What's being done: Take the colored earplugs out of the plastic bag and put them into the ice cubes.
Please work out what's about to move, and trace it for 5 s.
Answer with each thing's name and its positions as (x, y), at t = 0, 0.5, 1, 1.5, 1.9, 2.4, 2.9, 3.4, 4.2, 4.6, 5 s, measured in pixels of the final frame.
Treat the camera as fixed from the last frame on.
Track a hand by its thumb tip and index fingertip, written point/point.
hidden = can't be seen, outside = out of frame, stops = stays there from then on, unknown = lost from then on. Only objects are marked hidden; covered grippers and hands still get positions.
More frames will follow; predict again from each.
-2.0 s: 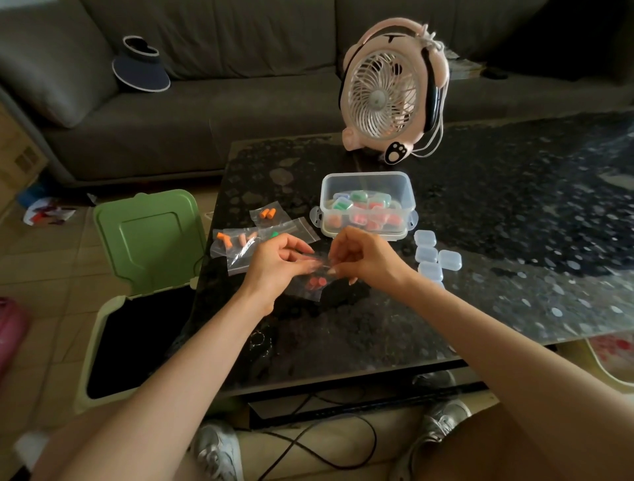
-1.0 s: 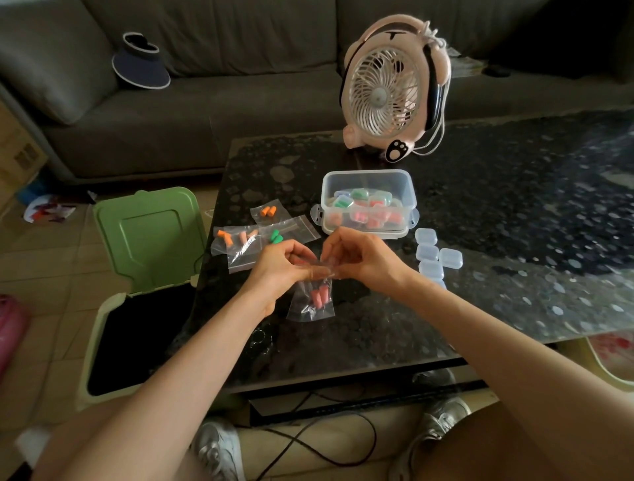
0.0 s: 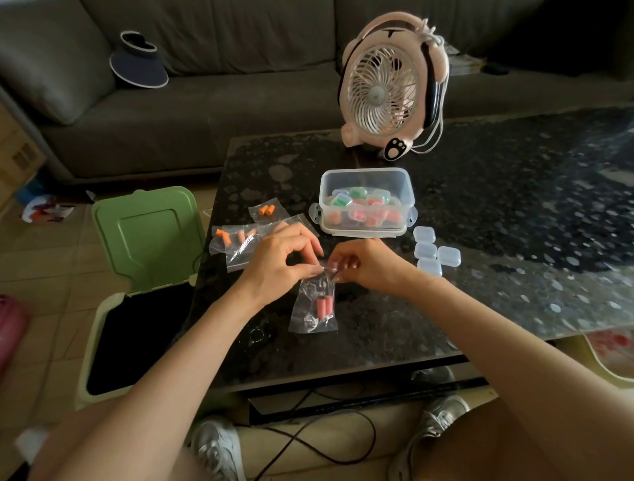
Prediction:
clear zip bag (pink earplugs): (314, 303) (318, 291) (321, 269) (321, 271) (324, 268) (323, 266) (330, 254) (342, 251) stops
pink foam earplug: (321, 307) (323, 299) (334, 265) (336, 266) (335, 267) (312, 285) (313, 285) (315, 287) (317, 292) stops
pink foam earplug: (329, 305) (331, 296) (341, 262) (342, 262) (341, 266) (319, 286) (319, 291) (338, 308) (334, 302) stops
small clear plastic case: hidden hidden hidden hidden hidden hidden hidden hidden (427, 290) (381, 282) (328, 273)
left hand: (318, 267)/(312, 271) (317, 258)/(314, 262) (294, 255)/(299, 260) (301, 267)/(304, 276) (304, 269)/(307, 281) (305, 269)/(307, 281) (303, 268)/(306, 279) (334, 290)/(312, 266) (341, 300)/(331, 293) (343, 300)/(331, 276) (337, 289)/(320, 257)
right hand: (333, 280)/(327, 269) (328, 277)/(334, 267) (331, 278)/(340, 256) (341, 259)/(344, 257) (334, 253)/(335, 250) (341, 257)/(342, 255) (350, 236)/(350, 233) (368, 247)/(372, 232) (416, 287)/(432, 263) (367, 286)/(381, 263) (324, 279)/(322, 255)

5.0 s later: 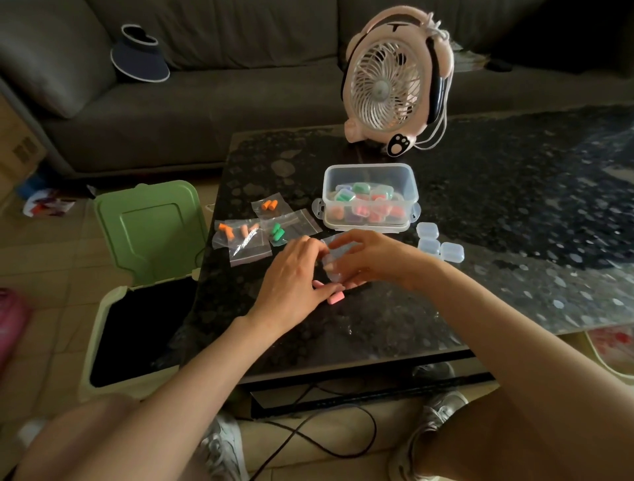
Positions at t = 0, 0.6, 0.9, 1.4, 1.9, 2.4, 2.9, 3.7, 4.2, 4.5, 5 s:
pink foam earplug: (318, 285) (318, 285) (318, 285) (318, 285) (317, 285) (335, 288) (309, 289) (313, 287) (316, 291) hidden hidden
pink foam earplug: (336, 298) (336, 298) (336, 298) (336, 298) (336, 298) (336, 300) (315, 293) (320, 291) (322, 293) hidden hidden
small clear plastic case: (334, 266) (323, 255) (323, 255) (311, 254) (283, 269) (295, 280) (303, 287) (311, 288) (313, 288) (317, 286) (320, 290)
left hand: (342, 284)/(325, 252) (339, 266)/(321, 246) (335, 268)/(320, 244) (311, 265)/(302, 239) (288, 279)/(282, 260) (301, 289)/(295, 268) (318, 300)/(304, 267) (318, 301)/(306, 264) (323, 303)/(307, 265) (327, 296)/(311, 272) (328, 298)/(315, 282)
right hand: (328, 273)/(327, 250) (318, 253)/(315, 247) (317, 253)/(314, 247) (327, 252)/(318, 244) (313, 283)/(323, 282) (331, 310)/(333, 298) (305, 293)/(309, 286) (315, 276)/(309, 276) (315, 280)/(319, 275) (329, 263)/(321, 266) (334, 267)/(325, 269)

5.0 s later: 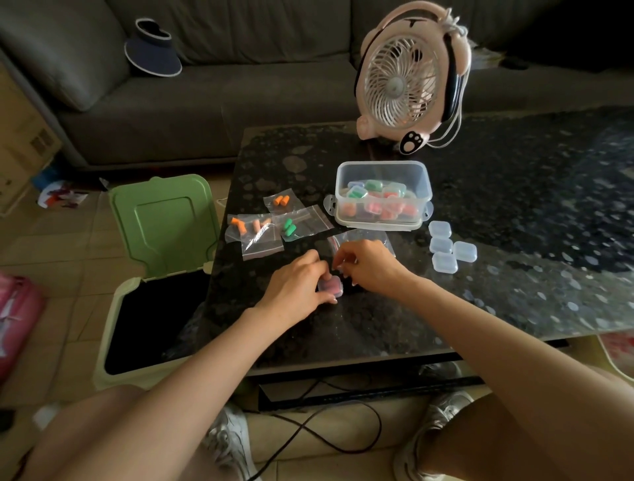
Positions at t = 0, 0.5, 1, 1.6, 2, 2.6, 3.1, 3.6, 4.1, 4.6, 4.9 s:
small clear plastic case: (331, 287) (351, 232) (377, 189) stops
clear zip bag (green earplugs): (305, 223) (305, 223) (305, 223) (305, 223) (305, 223) (307, 222) (326, 238) (327, 274) (318, 278) (314, 281) (333, 286)
green foam earplug: (287, 224) (287, 224) (287, 224) (287, 224) (287, 224) (289, 223) (317, 254) (323, 293) (315, 293) (306, 298) (335, 301)
green foam earplug: (290, 230) (290, 230) (290, 230) (290, 230) (290, 230) (293, 228) (312, 255) (336, 291) (322, 290) (317, 298) (347, 298)
left hand: (339, 295)/(327, 279) (353, 254)/(333, 220) (346, 250)/(344, 246) (156, 281)/(154, 276) (184, 280)/(173, 275) (313, 258)/(310, 239) (323, 238)/(325, 228) (339, 260)/(328, 230) (338, 252)/(324, 240) (342, 253)/(334, 244) (337, 260)/(331, 261)
right hand: (346, 264)/(336, 266) (354, 230)/(357, 222) (378, 205)/(376, 192) (331, 238)/(326, 233) (335, 243)/(330, 238) (346, 248)/(342, 242) (349, 247)/(345, 209) (339, 261)/(343, 260) (336, 256)/(332, 236) (331, 270)/(336, 268) (333, 270)/(334, 267)

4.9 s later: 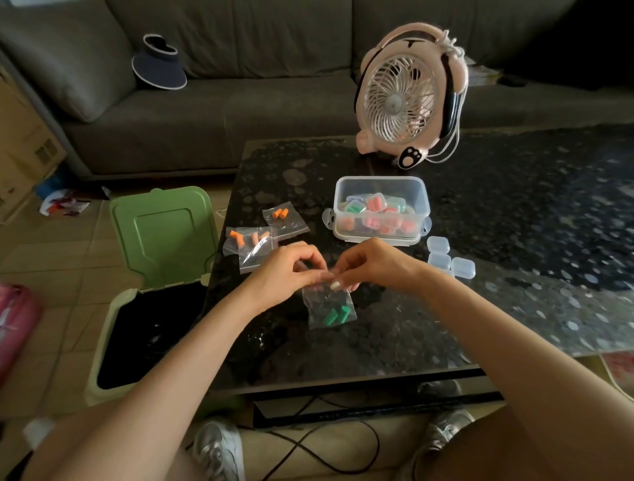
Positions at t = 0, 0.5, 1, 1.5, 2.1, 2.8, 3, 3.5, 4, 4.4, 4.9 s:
clear zip bag (green earplugs): (329, 301) (334, 291) (326, 278) (324, 279) (321, 278) (329, 252) (331, 256) (328, 253) (319, 260) (307, 252) (307, 252)
green foam earplug: (331, 317) (334, 314) (329, 284) (310, 288) (311, 290) (318, 293) stops
green foam earplug: (343, 314) (354, 307) (342, 269) (339, 265) (316, 284) (328, 306) stops
small clear plastic case: hidden hidden hidden hidden hidden hidden hidden (441, 277) (377, 282) (312, 265) (300, 262)
left hand: (333, 276)/(327, 276) (321, 259)/(315, 265) (299, 269)/(304, 278) (306, 273)/(307, 288) (304, 271)/(305, 286) (294, 241)/(297, 253) (331, 269)/(320, 253) (318, 261)/(313, 246) (309, 260)/(296, 256) (328, 276)/(319, 249) (309, 281)/(294, 255)
right hand: (329, 285)/(331, 282) (334, 280)/(334, 258) (355, 273)/(347, 266) (348, 265)/(351, 262) (341, 264)/(347, 263) (350, 239)/(355, 238) (351, 238)/(354, 236) (421, 287)/(443, 261) (357, 273)/(367, 269) (309, 260)/(315, 258) (303, 260)/(302, 258)

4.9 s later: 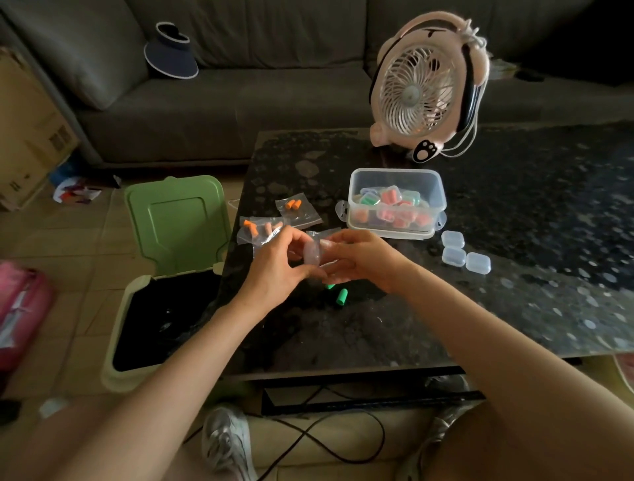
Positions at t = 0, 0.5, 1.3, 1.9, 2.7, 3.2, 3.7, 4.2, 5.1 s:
clear zip bag (green earplugs): (325, 236) (325, 236) (325, 236) (325, 236) (339, 250) (344, 251) (237, 227) hidden hidden
green foam earplug: (331, 287) (339, 287) (322, 262) (316, 253) hidden hidden hidden hidden hidden
green foam earplug: (342, 297) (338, 296) (327, 263) (320, 257) hidden hidden hidden hidden hidden
small clear plastic case: (316, 252) (301, 257) (313, 261) (313, 251) (406, 191) (374, 201) stops
left hand: (324, 271)/(311, 245) (311, 266)/(289, 241) (325, 278)/(308, 246) (321, 266)/(303, 241) (344, 272)/(334, 246) (338, 255)/(335, 248) (217, 229)/(216, 225) (177, 297)/(179, 298) (277, 255)/(269, 249)
right hand: (319, 250)/(317, 248) (339, 301)/(331, 293) (318, 269)/(323, 262) (318, 239)/(325, 238) (405, 179)/(427, 183) (397, 179)/(410, 175) (356, 218)/(356, 208) (340, 237)/(335, 228) (356, 245)/(351, 242)

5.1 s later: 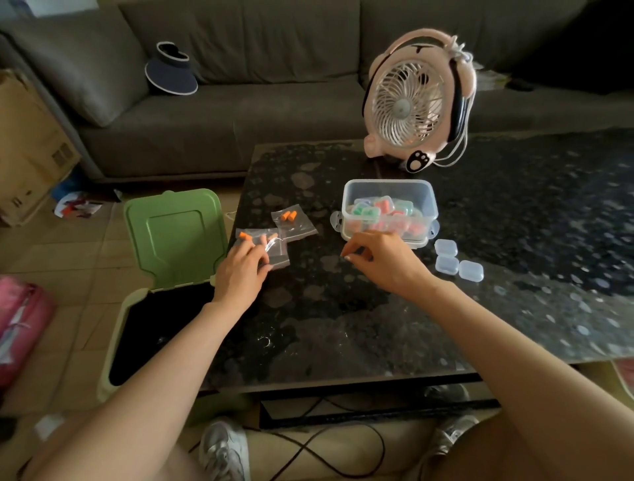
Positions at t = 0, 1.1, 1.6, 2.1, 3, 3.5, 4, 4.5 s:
clear zip bag (peach earplugs): (270, 249) (314, 270) (323, 278) (317, 287) (313, 299) (308, 298) (309, 292) (311, 293)
left hand: (271, 267)/(264, 261) (311, 268)/(305, 272) (321, 258)/(324, 258) (320, 264)/(318, 269) (324, 273)/(303, 276) (322, 276)/(321, 269) (322, 282)/(314, 283) (321, 274)/(316, 278)
right hand: (348, 256)/(343, 252) (341, 284)/(325, 257) (333, 266)/(332, 264) (328, 276)/(328, 254) (321, 281)/(325, 268) (326, 281)/(327, 273) (328, 282)/(321, 274) (327, 285)/(329, 274)

